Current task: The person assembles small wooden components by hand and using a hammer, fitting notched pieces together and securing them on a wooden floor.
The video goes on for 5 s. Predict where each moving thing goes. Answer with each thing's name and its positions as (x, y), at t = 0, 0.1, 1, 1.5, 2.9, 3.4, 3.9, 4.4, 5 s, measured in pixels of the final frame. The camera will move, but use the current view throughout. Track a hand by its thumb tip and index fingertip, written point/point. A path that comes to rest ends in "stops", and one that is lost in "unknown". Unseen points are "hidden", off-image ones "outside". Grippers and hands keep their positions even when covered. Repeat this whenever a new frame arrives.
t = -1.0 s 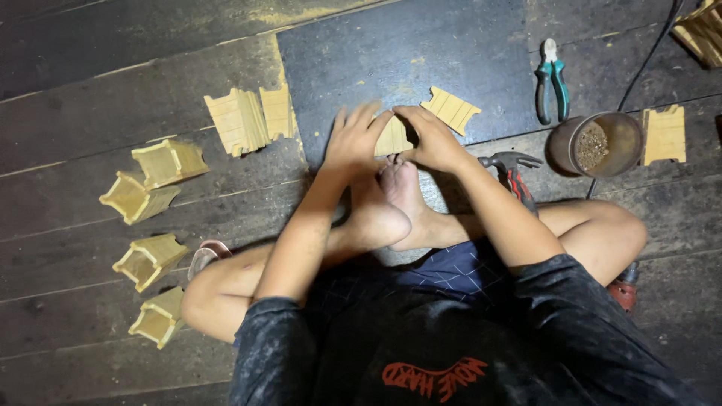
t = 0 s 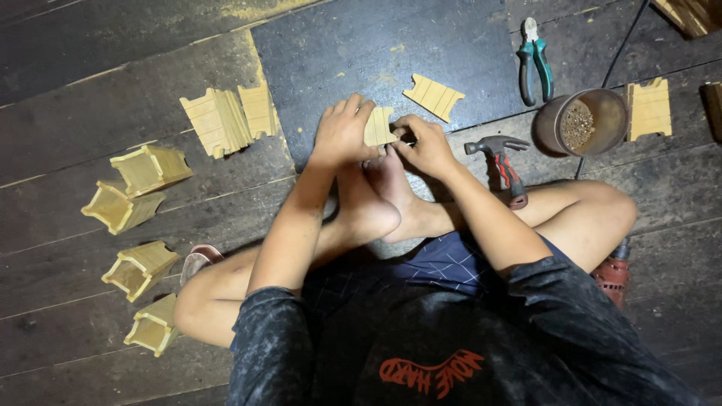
right hand: (394, 145)/(393, 124) (394, 144)/(394, 124) (585, 126)/(588, 126) (572, 132)/(570, 117) (524, 117)/(522, 110) (439, 125)/(437, 122) (580, 134)/(575, 116) (565, 128)/(570, 126) (578, 134)/(579, 138)

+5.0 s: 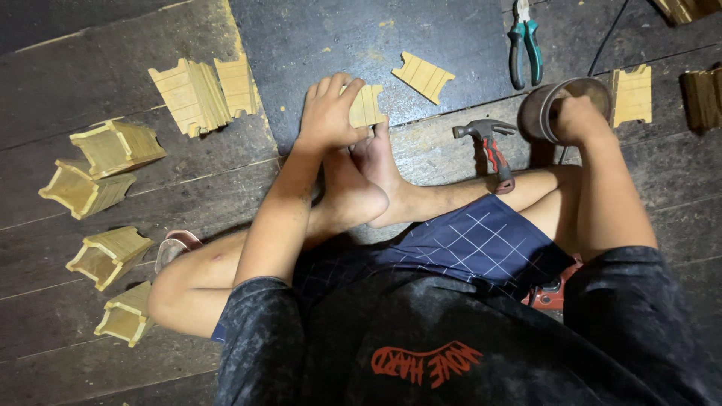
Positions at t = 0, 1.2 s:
right hand: (565, 122)/(565, 125) (567, 123)/(567, 106)

